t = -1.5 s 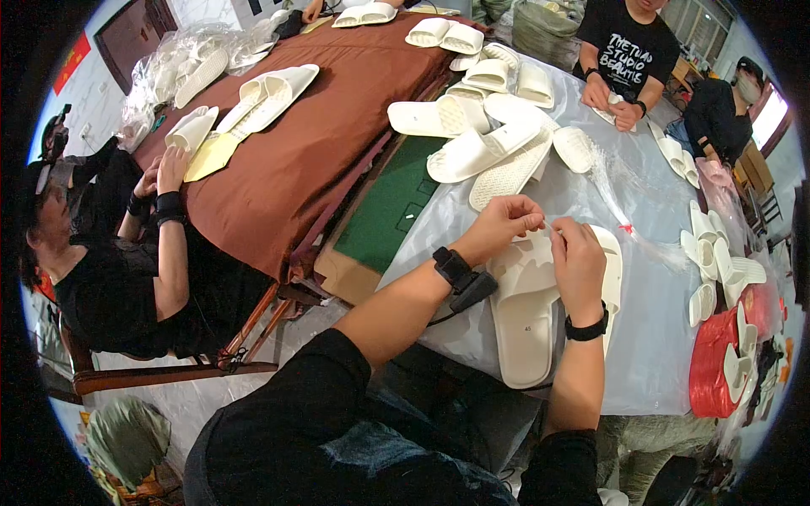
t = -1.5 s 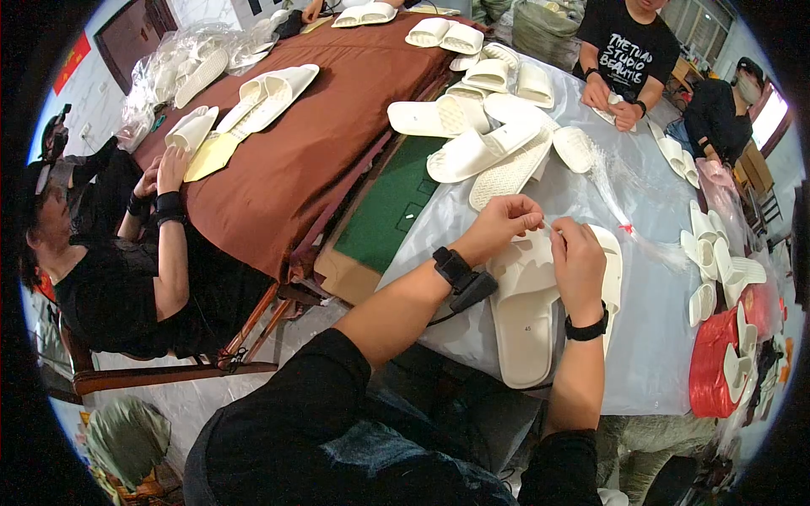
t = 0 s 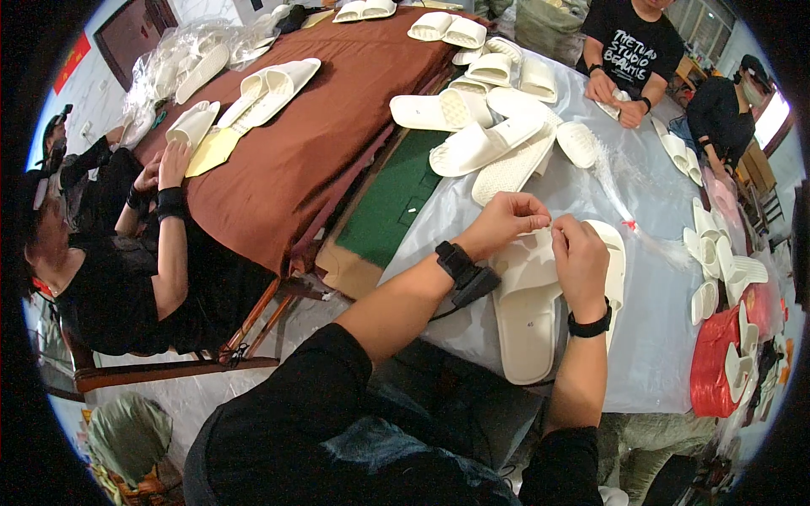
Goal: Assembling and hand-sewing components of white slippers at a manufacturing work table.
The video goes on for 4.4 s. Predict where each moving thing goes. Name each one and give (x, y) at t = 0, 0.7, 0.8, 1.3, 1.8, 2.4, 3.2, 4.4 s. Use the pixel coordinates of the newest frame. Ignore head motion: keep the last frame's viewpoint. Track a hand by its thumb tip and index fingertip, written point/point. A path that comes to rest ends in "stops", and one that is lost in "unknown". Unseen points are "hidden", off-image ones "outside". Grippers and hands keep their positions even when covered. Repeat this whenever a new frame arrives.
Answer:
white slide slipper: (526, 307) (526, 307) (526, 307) (526, 307) (526, 307) (562, 298) (744, 311) (736, 311)
white slide slipper: (615, 276) (615, 276) (615, 276) (615, 276) (615, 276) (613, 300) (757, 327) hidden
left hand: (546, 222)/(546, 221) (548, 226)/(547, 225) (547, 226)/(546, 224) (534, 197)/(534, 197) (363, 126)/(370, 129) (372, 123)/(373, 129) (434, 136)/(443, 135) (483, 167)/(482, 137)
right hand: (557, 230)/(561, 232) (556, 232)/(559, 233) (555, 232)/(559, 233) (561, 232)/(564, 227) (618, 285)/(622, 269) (558, 313)/(578, 296) (720, 288)/(727, 280) (600, 221)/(589, 228)

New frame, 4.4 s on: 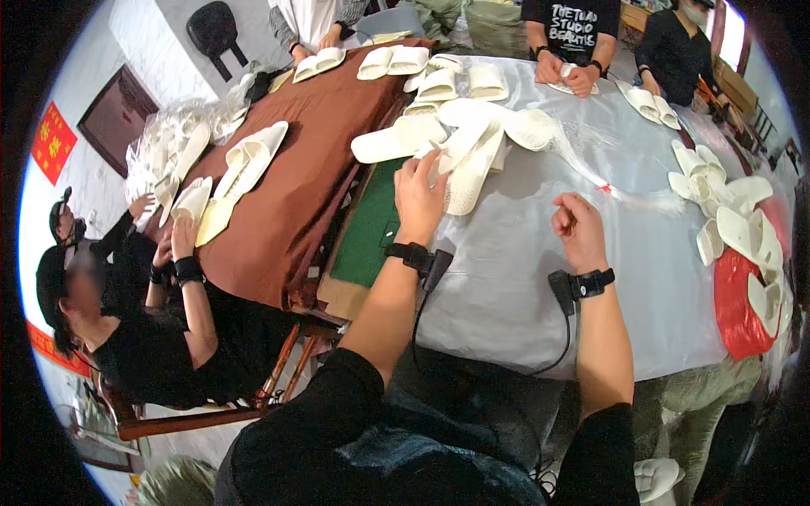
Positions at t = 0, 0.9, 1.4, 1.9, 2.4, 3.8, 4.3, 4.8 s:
white slide slipper: (453, 148) (344, 73) (380, 35) (527, 130) (552, 239) (529, 266) stops
left hand: (445, 179)/(435, 152) (333, 87)/(336, 78) (344, 24)/(373, 19) (484, 84)/(532, 102) (524, 231)/(541, 238) (375, 222)/(372, 218) (367, 124)/(364, 125) (403, 97)/(401, 97)
right hand: (567, 196)/(558, 205) (570, 191)/(562, 200) (572, 190)/(563, 196) (588, 185)/(580, 189) (586, 189)/(575, 195) (575, 199)/(567, 206) stops

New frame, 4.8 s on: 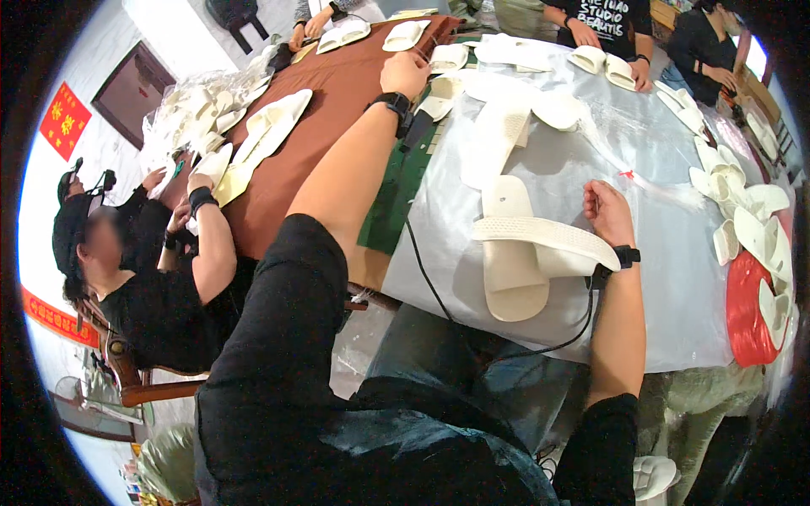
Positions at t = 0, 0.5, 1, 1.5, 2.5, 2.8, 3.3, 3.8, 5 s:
white slide slipper: (549, 243) (549, 243) (549, 243) (549, 243) (532, 207) (471, 166) (446, 231) (469, 298) (531, 289)
left hand: (428, 69)/(425, 69) outside (608, 130)/(606, 130) (583, 141)/(580, 141) (501, 218)/(506, 204) (452, 185)/(454, 177) (413, 239)/(414, 225) (448, 276)/(464, 261) (519, 288)/(534, 233)
right hand: (596, 182)/(587, 189) (588, 178)/(580, 183) (586, 180)/(578, 187) (585, 177)/(579, 183) (594, 178)/(586, 184) (592, 180)/(586, 186) (580, 180)/(574, 189) stops

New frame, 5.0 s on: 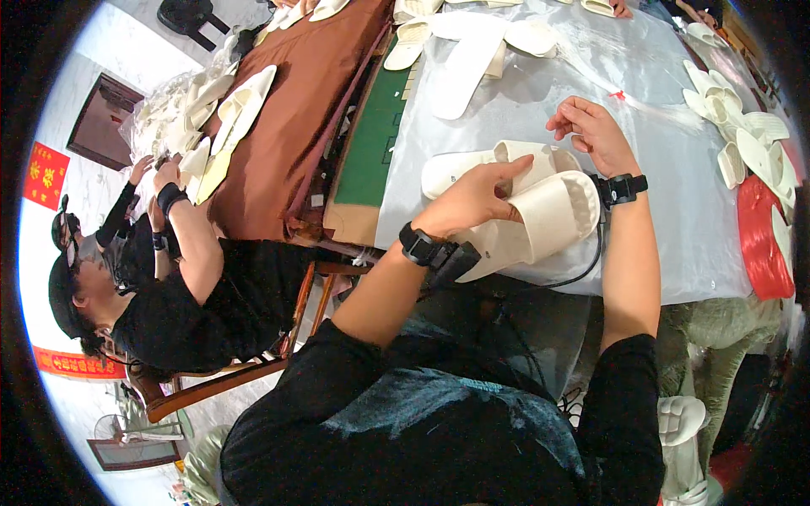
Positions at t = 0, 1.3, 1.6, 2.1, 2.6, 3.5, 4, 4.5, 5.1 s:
white slide slipper: (532, 223) (544, 171) (542, 171) (543, 173) (537, 153) (597, 204) stops
white slide slipper: (496, 167) (496, 167) (496, 167) (496, 167) (496, 167) (485, 162) (523, 180) (535, 196) (539, 199)
thin clear plastic tie: hidden hidden hidden hidden hidden (622, 106) (607, 230) (524, 282) (548, 291)
left hand: (518, 222)/(526, 163) (528, 186)/(505, 138) (520, 226)/(508, 172) (534, 247)/(555, 219) (537, 236)/(550, 224) (487, 216)/(487, 188) (542, 265)/(553, 240) (517, 286)/(531, 252) (441, 199)/(453, 223)
right hand: (565, 108)/(562, 119) (591, 109)/(587, 116) (582, 116)/(581, 125) (604, 103)/(598, 110) (566, 110)/(561, 118) (631, 111)/(628, 112) (622, 227)/(622, 226) (538, 293)/(540, 286) (559, 297)/(562, 295)

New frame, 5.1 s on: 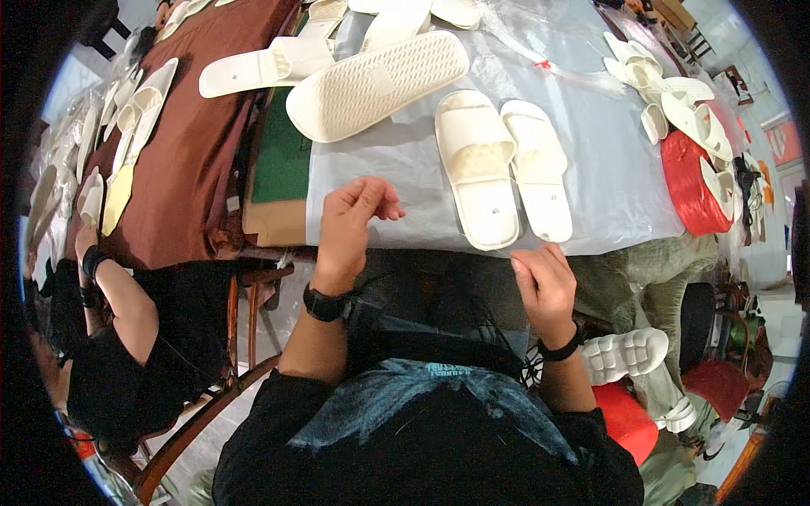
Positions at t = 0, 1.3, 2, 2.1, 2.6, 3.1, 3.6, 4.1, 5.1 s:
thin clear plastic tie: (504, 258) (539, 258) (556, 258) (558, 258) (548, 264) (538, 257) (533, 193) (521, 183) hidden
left hand: (379, 180)/(393, 204) (428, 195)/(425, 192) (429, 198)/(425, 194) (432, 201)/(429, 196) (505, 230)/(508, 215) (495, 234)/(499, 219) (428, 159)/(427, 146) (449, 108)/(433, 106) (444, 88)/(435, 86)
right hand: (516, 262)/(519, 259) (551, 263)/(553, 261) (569, 260)/(569, 262) (571, 260)/(571, 262) (561, 275)/(562, 276) (550, 258)/(552, 261) (544, 201)/(549, 201) (533, 193)/(539, 192) (532, 189)/(535, 188)

